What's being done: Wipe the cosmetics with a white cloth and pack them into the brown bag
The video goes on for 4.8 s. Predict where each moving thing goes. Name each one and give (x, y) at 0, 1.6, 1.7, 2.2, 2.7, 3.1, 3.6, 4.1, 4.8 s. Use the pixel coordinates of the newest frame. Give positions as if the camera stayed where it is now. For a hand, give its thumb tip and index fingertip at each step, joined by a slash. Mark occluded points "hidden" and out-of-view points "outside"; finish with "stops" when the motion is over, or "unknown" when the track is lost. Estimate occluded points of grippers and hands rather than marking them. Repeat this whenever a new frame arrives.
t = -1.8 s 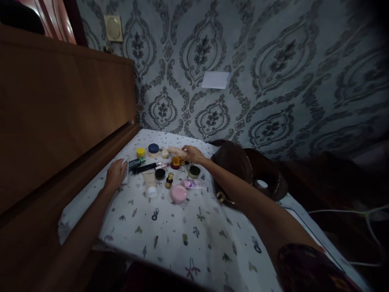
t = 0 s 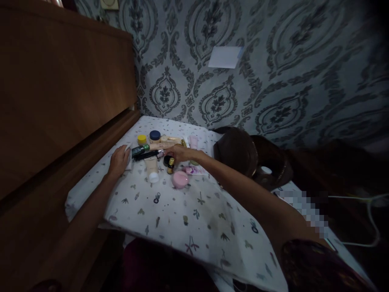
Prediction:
white cloth: (128, 157) (147, 158) (156, 166) (182, 203) (184, 200) (185, 200) (184, 197) (181, 194) (138, 158)
green jar with dark lid: (197, 159) (197, 159) (197, 159) (196, 158) (191, 159) (188, 159) stops
pink and purple patterned tube: (195, 171) (195, 171) (195, 171) (190, 165) (187, 171) stops
left hand: (129, 149)/(131, 152) (146, 148)/(148, 156) (156, 157)/(155, 167) (186, 203)/(184, 202) (185, 201)/(182, 201) (186, 201)/(183, 202) (186, 199)/(182, 200) (184, 196)/(183, 198) (135, 142)/(137, 146)
right hand: (173, 163)/(163, 158) (194, 162)/(202, 151) (193, 167)/(203, 151) (187, 168)/(192, 160) (186, 160)/(191, 154) (195, 157)/(193, 157) (193, 148)/(199, 146) (194, 154)/(198, 152) (194, 152)/(197, 151)

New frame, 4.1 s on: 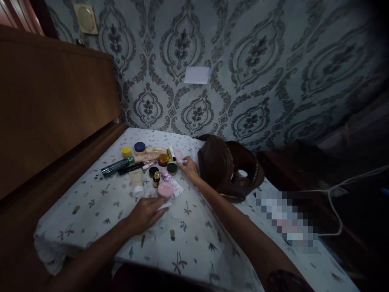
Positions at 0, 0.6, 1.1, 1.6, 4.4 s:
white cloth: (164, 206) (119, 172) (112, 169) (112, 167) hidden
peach jar with navy lid: (140, 148) (140, 148) (140, 148) (139, 148) (177, 200)
left hand: (166, 209)/(166, 210) (115, 156)/(118, 160) (106, 156)/(109, 157) (106, 155)/(108, 155) unknown
right hand: (179, 163)/(182, 160) (178, 161)/(182, 159) (166, 151)/(167, 147) (136, 153)/(142, 145) (172, 209)/(173, 189)

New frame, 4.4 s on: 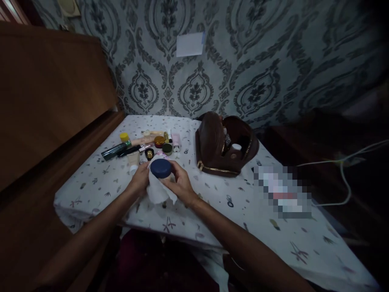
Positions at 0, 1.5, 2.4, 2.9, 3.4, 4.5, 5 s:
white cloth: hidden (166, 173) (145, 187) hidden hidden (146, 168) (147, 170)
peach jar with navy lid: (161, 170) hidden (144, 187) (146, 194) (154, 177) stops
right hand: (157, 178)/(161, 163) (159, 182)/(159, 170) (148, 199)/(151, 175) (148, 196)/(152, 172) (155, 184)/(165, 155) (157, 186)/(164, 162) (163, 184)/(165, 166)

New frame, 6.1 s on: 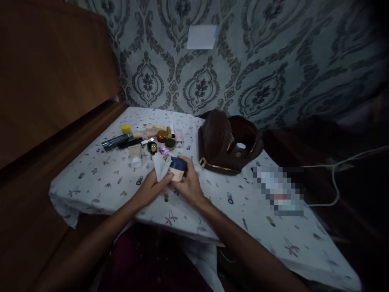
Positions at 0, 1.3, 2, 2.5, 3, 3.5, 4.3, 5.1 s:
white cloth: (160, 165) (163, 162) (153, 160) (171, 170) (154, 164) (154, 163) (156, 165) (158, 165)
peach jar with navy lid: (177, 170) (175, 170) (168, 174) (169, 171) (171, 169) (169, 168) (171, 174) (177, 169)
left hand: (173, 173)/(173, 158) (175, 166)/(171, 156) (166, 159)/(167, 159) (178, 176)/(177, 159) (165, 163)/(168, 156) (171, 168)/(169, 161) (172, 171)/(171, 166) (172, 169)/(169, 171)
right hand: (169, 177)/(176, 158) (168, 177)/(176, 154) (160, 185)/(168, 156) (169, 179)/(171, 162) (166, 179)/(171, 155) (165, 180)/(172, 154) (163, 182)/(169, 158) (166, 176)/(177, 154)

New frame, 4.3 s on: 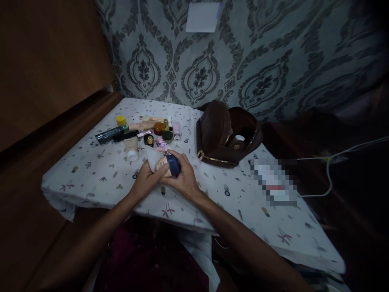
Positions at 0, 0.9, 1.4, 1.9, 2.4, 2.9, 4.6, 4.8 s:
white cloth: (152, 158) (155, 158) (156, 157) (158, 152) (179, 165) (164, 147) hidden hidden
peach jar with navy lid: (168, 167) (173, 162) (169, 164) (171, 161) (183, 158) (198, 153) (180, 159) (180, 159)
left hand: (169, 164)/(168, 158) (169, 162)/(166, 164) (177, 163)/(169, 154) (177, 157)/(173, 153) (186, 167)/(183, 156) (177, 146)/(171, 158) (216, 161)/(230, 159) (228, 157)/(236, 151)
right hand: (160, 175)/(166, 150) (163, 169)/(174, 146) (164, 172)/(170, 148) (163, 170)/(172, 148) (171, 171)/(171, 159) (196, 158)/(200, 141) unknown

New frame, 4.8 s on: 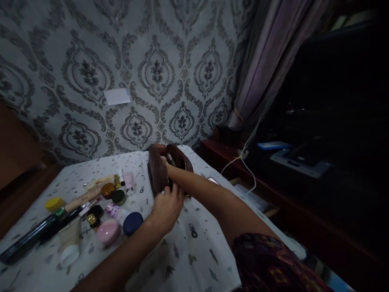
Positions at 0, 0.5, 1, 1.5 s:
left hand: (173, 198)/(179, 188) (167, 196)/(172, 190) (169, 194)/(175, 181) (167, 194)/(175, 182)

